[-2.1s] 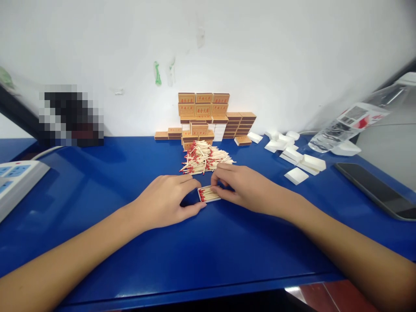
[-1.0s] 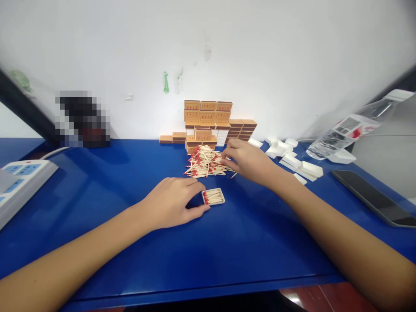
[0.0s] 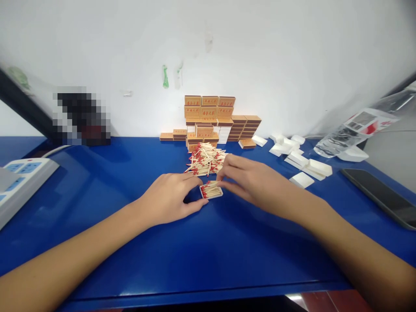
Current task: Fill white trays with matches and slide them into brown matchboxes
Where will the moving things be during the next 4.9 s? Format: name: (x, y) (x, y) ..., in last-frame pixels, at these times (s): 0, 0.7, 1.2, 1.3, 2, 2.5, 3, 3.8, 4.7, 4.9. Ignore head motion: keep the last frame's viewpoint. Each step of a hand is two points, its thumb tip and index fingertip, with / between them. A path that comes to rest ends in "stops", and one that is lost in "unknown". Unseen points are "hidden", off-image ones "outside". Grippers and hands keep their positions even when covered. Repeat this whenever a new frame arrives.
red-tipped match: hidden hidden hidden hidden (236, 172) (234, 175) (208, 191) (208, 189) hidden hidden
right hand: (220, 182)/(221, 183) (217, 187)/(216, 191) (218, 190)/(214, 192) (219, 190)/(217, 194) (241, 171)/(241, 172) (236, 176)/(238, 177) (217, 190)/(218, 195) (219, 192)/(221, 196) (220, 183)/(222, 187) (216, 189)/(216, 192)

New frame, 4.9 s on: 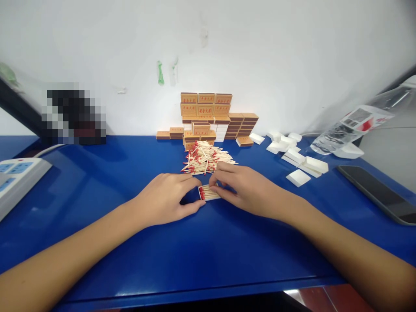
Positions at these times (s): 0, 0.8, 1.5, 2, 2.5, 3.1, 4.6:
white matchbox tray: (209, 192) (210, 193) (210, 193) (209, 195) (210, 193) (212, 190) (215, 180)
brown matchbox sleeve: (244, 141) (244, 141) (244, 141) (244, 141) (244, 141) (244, 141) (194, 167)
left hand: (201, 201)/(198, 192) (202, 202)/(199, 192) (202, 202)/(199, 192) (202, 202)/(200, 193) (202, 202)/(201, 190) (203, 199)/(204, 188) (196, 175)/(195, 159)
right hand: (213, 188)/(213, 191) (214, 190)/(215, 192) (213, 189)/(217, 194) (212, 192)/(216, 195) (220, 179)/(224, 183) (260, 139)/(262, 143) (221, 189)/(219, 178)

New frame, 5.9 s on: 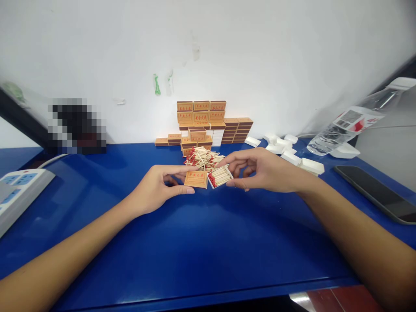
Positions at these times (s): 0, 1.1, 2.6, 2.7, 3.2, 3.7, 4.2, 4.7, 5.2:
white matchbox tray: (220, 177) (218, 168) hidden hidden hidden hidden hidden hidden hidden
brown matchbox sleeve: (196, 179) (198, 172) (159, 139) (147, 132) (158, 137) stops
left hand: (196, 191)/(199, 168) (194, 186)/(196, 164) (162, 145)/(156, 133) (150, 138)/(143, 129) (155, 141)/(152, 136) (158, 141)/(152, 135) (158, 137)/(151, 135) (176, 172)/(178, 166) (180, 176)/(182, 172)
right hand: (229, 185)/(216, 170) (221, 178)/(216, 165) (215, 162)/(217, 138) (215, 160)/(216, 141) (218, 166)/(214, 168) (231, 155)/(227, 161) (260, 137)/(258, 135) (264, 142)/(268, 142) (261, 152)/(264, 148)

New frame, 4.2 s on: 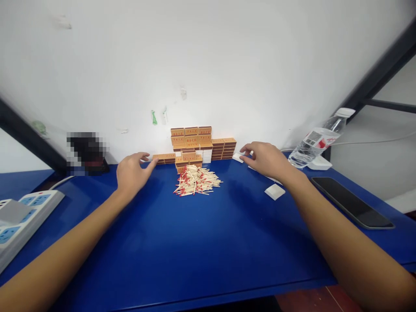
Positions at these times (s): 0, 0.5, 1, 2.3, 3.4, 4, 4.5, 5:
white matchbox tray: (238, 158) (238, 158) (244, 161) (194, 211) (193, 208) (194, 212) (191, 211) (194, 214)
small bunch of red-tipped matches: hidden hidden hidden (205, 187) (193, 209) (194, 212) (190, 212) (194, 215)
left hand: (156, 159)/(150, 156) (171, 189)/(172, 184) (174, 193)/(176, 189) (188, 220)/(190, 209) (189, 216)/(188, 206) (190, 220)/(189, 209) (190, 218)/(189, 208) (192, 222)/(189, 212)
right hand: (242, 156)/(241, 154) (248, 159)/(253, 159) (246, 168)/(248, 164) (209, 188)/(208, 187) (199, 206)/(198, 201) (201, 208)/(202, 211) (195, 206)/(196, 208) (202, 208)/(201, 210)

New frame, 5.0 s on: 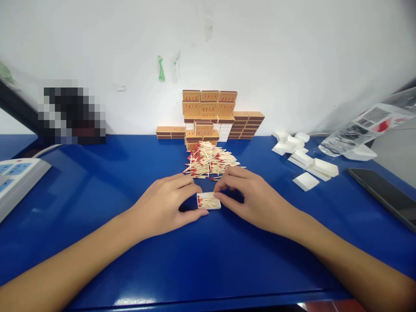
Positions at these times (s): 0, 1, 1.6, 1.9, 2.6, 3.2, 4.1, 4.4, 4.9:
left hand: (206, 210)/(201, 198) (207, 213)/(200, 199) (210, 216)/(203, 201) (212, 217)/(205, 203) (210, 213)/(206, 203) (211, 215)/(204, 205) (209, 213)/(205, 197) stops
right hand: (219, 194)/(218, 197) (213, 201)/(211, 203) (219, 199)/(220, 205) (218, 203)/(222, 207) (217, 204)/(219, 205) (218, 202)/(221, 207) (217, 205)/(216, 209) (223, 207)/(212, 210) (231, 181)/(225, 181)

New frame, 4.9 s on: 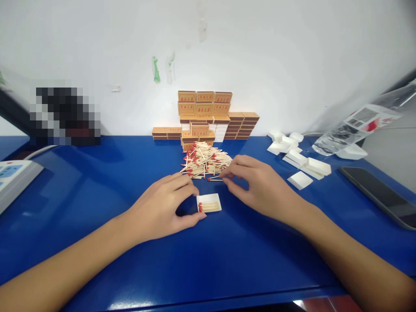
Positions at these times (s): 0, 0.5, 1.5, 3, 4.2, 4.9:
small bunch of red-tipped matches: hidden hidden (221, 170) (237, 168) (207, 204) (206, 204)
right hand: (227, 180)/(220, 180) (219, 180)/(217, 180) (226, 173)/(219, 173) (242, 170)/(245, 173) (214, 201)/(214, 205) (209, 204)/(212, 207)

